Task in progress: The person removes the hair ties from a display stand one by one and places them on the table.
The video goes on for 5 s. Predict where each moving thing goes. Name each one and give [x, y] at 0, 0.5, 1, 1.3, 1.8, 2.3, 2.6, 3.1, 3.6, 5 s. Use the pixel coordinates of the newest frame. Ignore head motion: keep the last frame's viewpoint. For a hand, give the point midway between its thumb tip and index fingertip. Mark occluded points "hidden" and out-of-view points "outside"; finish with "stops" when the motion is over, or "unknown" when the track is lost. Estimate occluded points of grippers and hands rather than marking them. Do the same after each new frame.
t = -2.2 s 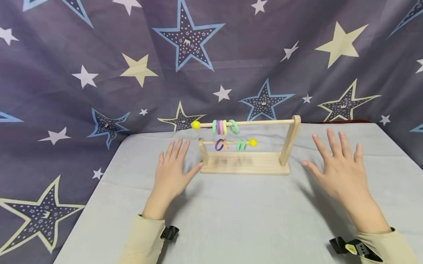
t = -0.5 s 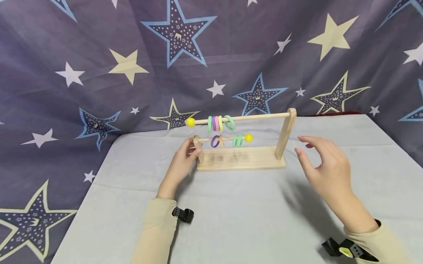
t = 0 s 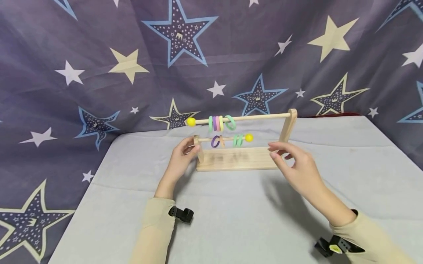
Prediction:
green hair tie: [240, 141] [240, 141] [240, 141] [240, 141] [241, 141] [245, 140] [248, 139] [256, 140] [252, 146] [228, 161]
right hand: [265, 149] [246, 146] [238, 148] [235, 149] [234, 148] [240, 145] [244, 143] [250, 144] [248, 152] [225, 166]

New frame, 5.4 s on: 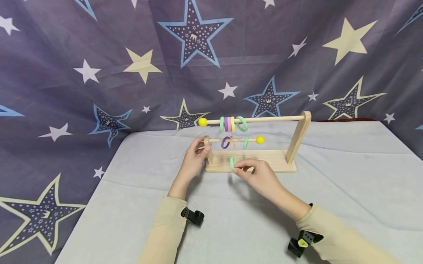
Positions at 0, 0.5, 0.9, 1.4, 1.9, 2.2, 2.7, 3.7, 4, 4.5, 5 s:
green hair tie: [232, 163] [221, 167] [216, 176] [215, 179] [215, 180] stops
right hand: [228, 169] [219, 171] [214, 178] [215, 182] [214, 185] [214, 185] [223, 172] [244, 151] [243, 149] stops

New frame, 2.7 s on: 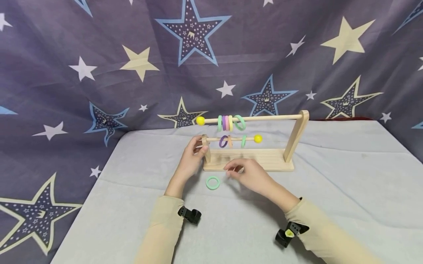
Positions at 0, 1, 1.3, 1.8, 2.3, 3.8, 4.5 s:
green hair tie: [243, 142] [243, 142] [243, 142] [243, 142] [246, 141] [263, 139] [264, 145]
right hand: [221, 171] [242, 150] [241, 148] [237, 147] [240, 147] [257, 144] [258, 150]

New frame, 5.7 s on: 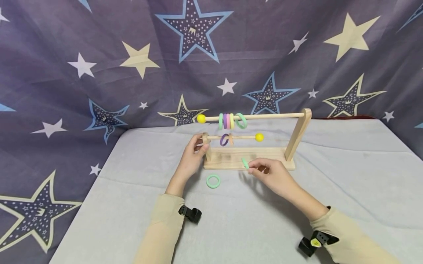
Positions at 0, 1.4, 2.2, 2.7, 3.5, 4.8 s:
green hair tie: [246, 164] [230, 180] stops
right hand: [243, 169] [229, 184] [228, 181] [228, 167] [233, 148] [227, 146]

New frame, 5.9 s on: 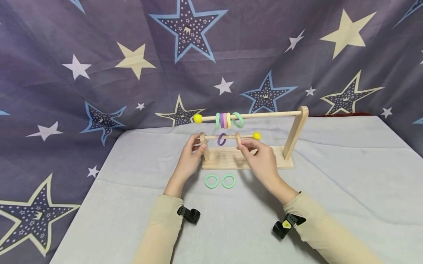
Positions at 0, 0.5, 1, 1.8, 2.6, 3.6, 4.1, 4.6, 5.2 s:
peach hair tie: [238, 139] [245, 139] [252, 139] [258, 137] [263, 134] [261, 153] [254, 164] [250, 170] [245, 175]
right hand: [234, 145] [241, 144] [247, 145] [254, 143] [258, 139] [258, 156] [254, 168] [251, 173] [246, 178]

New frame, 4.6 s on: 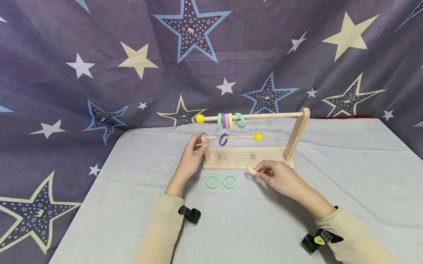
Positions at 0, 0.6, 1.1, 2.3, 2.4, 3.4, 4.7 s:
peach hair tie: [251, 171] [246, 175] [244, 177] [244, 181] stops
right hand: [252, 174] [247, 178] [245, 181] [241, 171] [240, 168] [223, 149] [216, 147]

